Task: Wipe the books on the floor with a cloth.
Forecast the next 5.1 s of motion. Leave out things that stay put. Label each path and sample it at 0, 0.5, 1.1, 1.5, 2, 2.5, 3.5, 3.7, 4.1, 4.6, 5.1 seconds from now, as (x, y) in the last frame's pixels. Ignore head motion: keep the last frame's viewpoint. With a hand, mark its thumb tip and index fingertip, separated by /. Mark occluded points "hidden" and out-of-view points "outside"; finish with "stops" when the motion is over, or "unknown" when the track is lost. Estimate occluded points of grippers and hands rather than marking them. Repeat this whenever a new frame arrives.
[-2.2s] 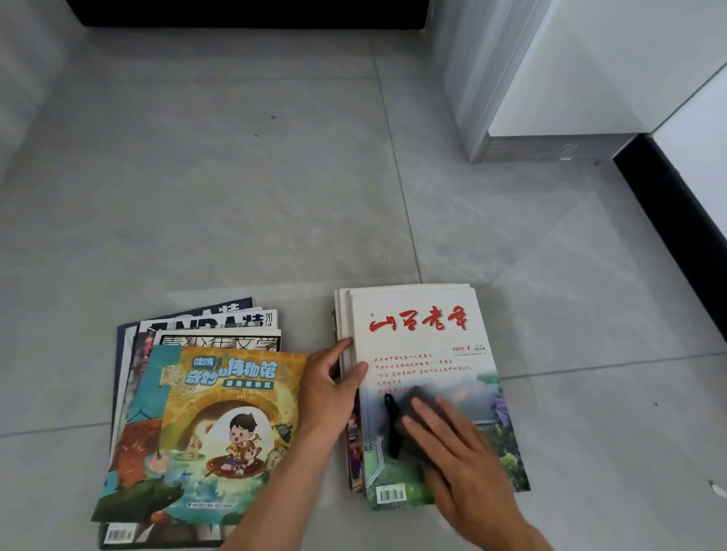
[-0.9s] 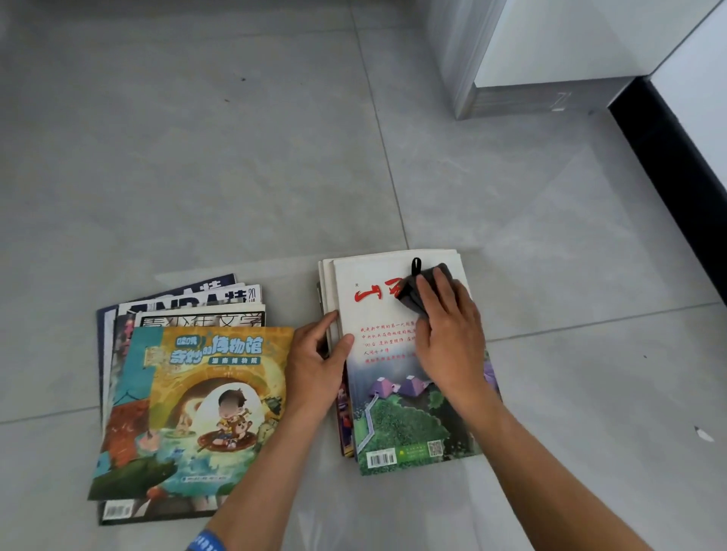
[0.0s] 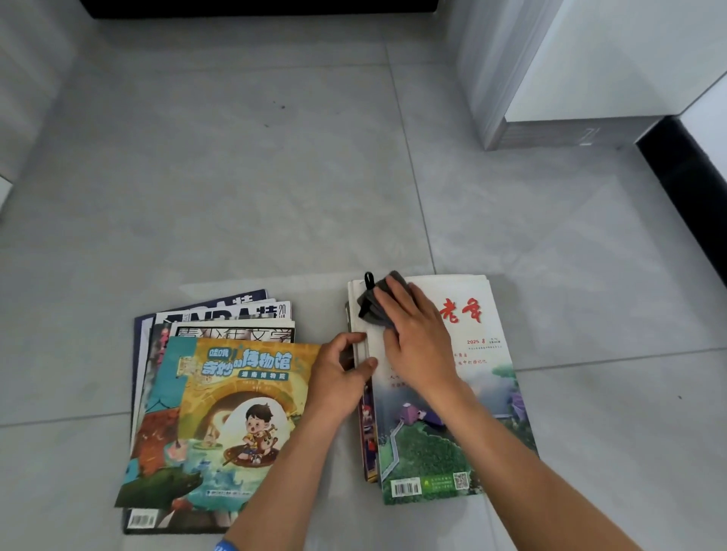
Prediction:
dark gray cloth: (384, 299) (427, 406) (433, 386) (503, 362) (460, 347) (458, 368) (417, 331) (378, 321) (368, 332) (377, 350) (414, 418)
white and green magazine with red title: (434, 381) (457, 385) (461, 386) (453, 387) (440, 391) (447, 414) (435, 415) (434, 408) (443, 406) (436, 406) (437, 409)
left hand: (375, 359)/(368, 337) (403, 366)/(407, 334) (405, 349)/(388, 322) (405, 372)/(397, 347) (402, 344)/(414, 343) (420, 358)/(422, 346) (371, 376)/(368, 390) (371, 379)/(363, 395) (370, 385)/(366, 393) (372, 387)/(366, 397) (363, 388)/(361, 393)
right hand: (395, 330)/(384, 291) (425, 441)/(420, 391) (431, 422)/(426, 373) (495, 377)/(496, 334) (464, 380)/(452, 333) (438, 396)/(434, 346) (426, 352)/(422, 316) (378, 350)/(371, 316) (378, 362)/(368, 326) (392, 375)/(374, 339) (433, 434)/(425, 392)

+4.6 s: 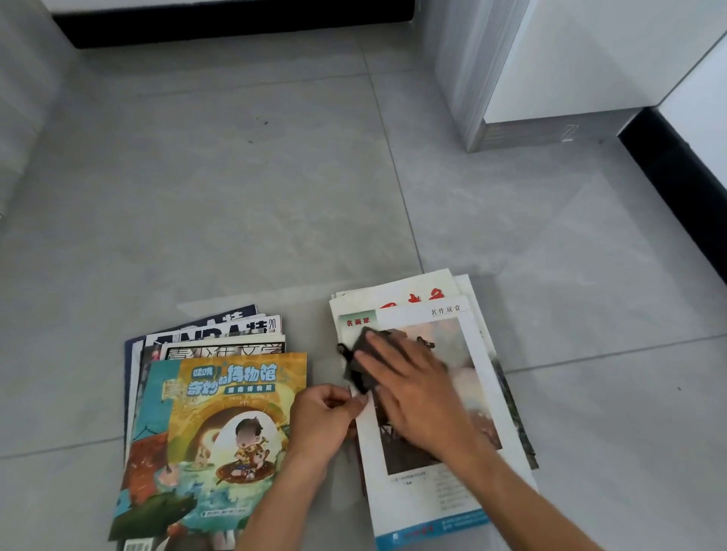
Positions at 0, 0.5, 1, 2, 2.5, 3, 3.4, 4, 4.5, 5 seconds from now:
dark gray cloth: (368, 359) (409, 426) (444, 461) (507, 445) (421, 328) (556, 351) (544, 286) (444, 243) (480, 236) (529, 287)
white and green magazine with red title: (426, 414) (427, 414) (424, 414) (424, 413) (417, 412) (456, 402) (420, 341) (402, 334) (388, 348) (399, 322)
left hand: (365, 397)/(359, 408) (356, 399)/(353, 404) (359, 398)/(352, 404) (358, 397)/(353, 406) (404, 379)/(402, 391) (368, 391)/(371, 336) (386, 337)/(389, 321) (369, 314)/(376, 330) (349, 331)/(359, 330) (349, 327)/(350, 304)
right hand: (384, 383)/(364, 349) (428, 441)/(419, 399) (457, 490)/(444, 450) (512, 479)/(506, 429) (397, 339)/(407, 305) (508, 423)/(468, 342) (491, 288)/(512, 246) (472, 287)/(448, 203) (506, 273)/(481, 201) (499, 267)/(510, 229)

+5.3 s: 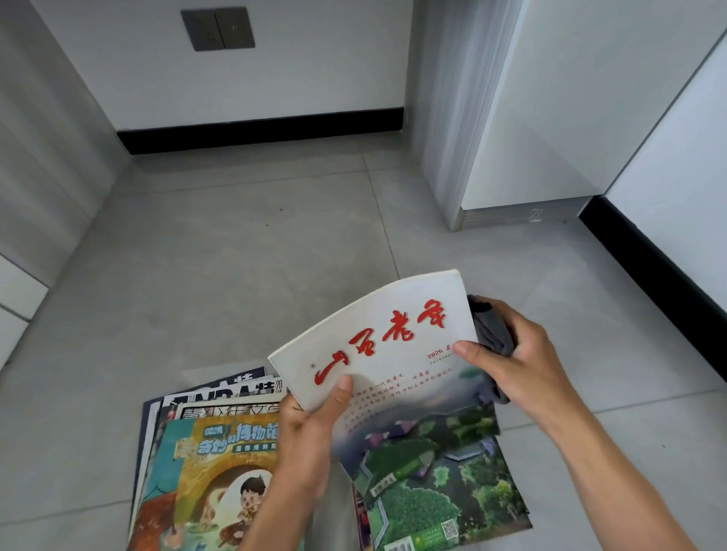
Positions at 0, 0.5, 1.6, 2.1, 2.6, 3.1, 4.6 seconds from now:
dark gray cloth: (491, 335) (419, 332) (438, 340) (520, 372) (543, 350) (444, 342) (514, 376)
white and green magazine with red title: (395, 384) (423, 411) (396, 419) (400, 424) (414, 417) (396, 450) (400, 440)
left hand: (357, 390)/(352, 374) (399, 377)/(398, 398) (358, 391)/(361, 394) (348, 418)/(340, 407) (313, 432)/(320, 403) (392, 374)/(383, 387) (370, 390)/(368, 387)
right hand: (456, 347)/(461, 305) (430, 349)/(400, 305) (456, 361)/(433, 313) (493, 369)/(500, 349) (510, 352)/(505, 315) (443, 359)/(429, 319) (477, 393)/(473, 352)

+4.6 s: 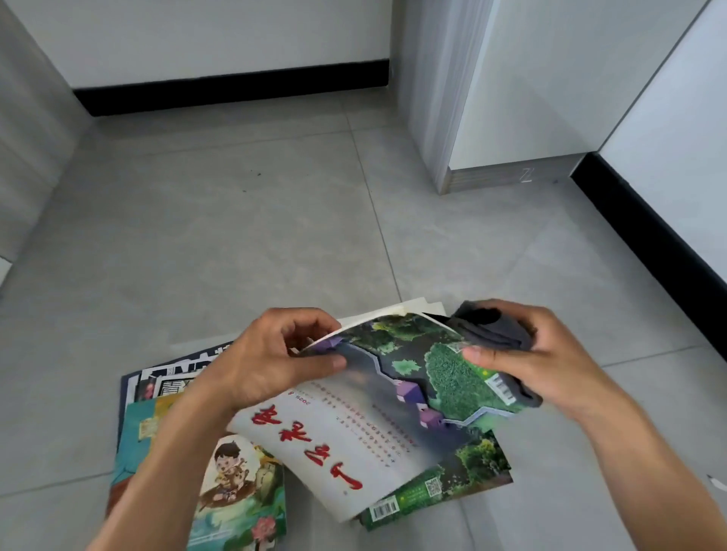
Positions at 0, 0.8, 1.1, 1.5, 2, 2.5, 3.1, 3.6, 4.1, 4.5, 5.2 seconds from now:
dark gray cloth: (495, 339) (491, 320) (408, 315) (452, 326) (480, 332) (449, 457) (599, 393) (644, 397) (434, 384) (440, 362) (404, 356)
white and green magazine with red title: (377, 407) (404, 385) (406, 398) (343, 388) (335, 391) (381, 366) (504, 337) (540, 364) stops
white and green magazine with red title: (411, 409) (411, 409) (411, 409) (411, 409) (411, 409) (411, 409) (415, 412) (422, 415) (417, 404) (399, 397) (393, 397)
left hand: (347, 357)/(344, 354) (350, 394)/(343, 370) (377, 350)/(379, 355) (319, 332)/(323, 331) (286, 331)/(287, 334) (359, 407)/(346, 397) (385, 433)/(374, 428) (393, 439)/(349, 402) (362, 418)/(363, 414) (359, 421)/(348, 424) (352, 429)/(340, 434)
right hand: (457, 357)/(453, 315) (455, 324)/(454, 291) (401, 330)/(382, 276) (470, 356)/(448, 290) (487, 353)/(482, 311) (410, 414)/(422, 412) (564, 390)/(571, 369) (617, 402)/(634, 382) (416, 403)/(438, 366) (441, 377)/(446, 353) (396, 386)/(394, 356)

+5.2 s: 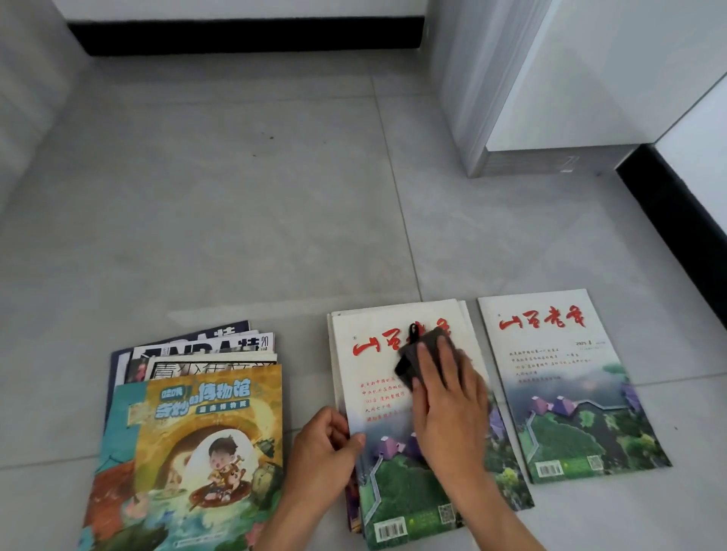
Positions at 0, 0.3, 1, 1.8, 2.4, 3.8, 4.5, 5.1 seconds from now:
dark gray cloth: (424, 358) (456, 333) (408, 344) (349, 341) (450, 337) (461, 440) (350, 330) (460, 383)
right hand: (412, 390)/(412, 356) (459, 347)/(467, 321) (419, 360)/(408, 329) (362, 361)/(342, 332) (438, 365)/(444, 331) (440, 490)/(429, 444) (363, 352)/(346, 319) (469, 410)/(456, 373)

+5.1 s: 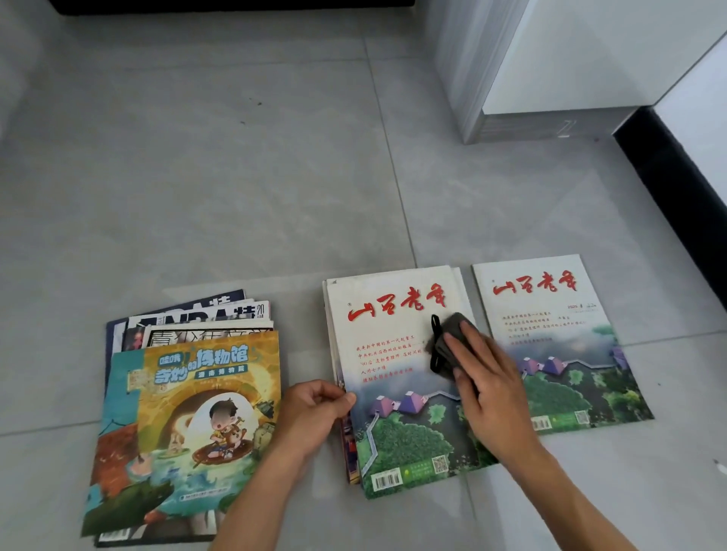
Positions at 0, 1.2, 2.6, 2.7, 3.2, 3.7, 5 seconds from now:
dark gray cloth: (453, 345) (402, 347) (387, 355) (379, 350) (386, 340) (518, 403) (396, 384)
white and green magazine with red title: (409, 375) (422, 376) (414, 420) (415, 419) (414, 409) (410, 374) (411, 380)
left hand: (355, 398)/(347, 401) (354, 393)/(353, 400) (371, 371)/(382, 353) (362, 364)/(372, 347) (359, 346)/(367, 332) (342, 311)/(327, 313) (353, 389)/(349, 388)
right hand: (462, 370)/(450, 336) (394, 374)/(396, 335) (387, 371)/(370, 330) (389, 367)/(372, 329) (388, 352)/(373, 314) (495, 418)/(495, 380) (401, 421)/(392, 375)

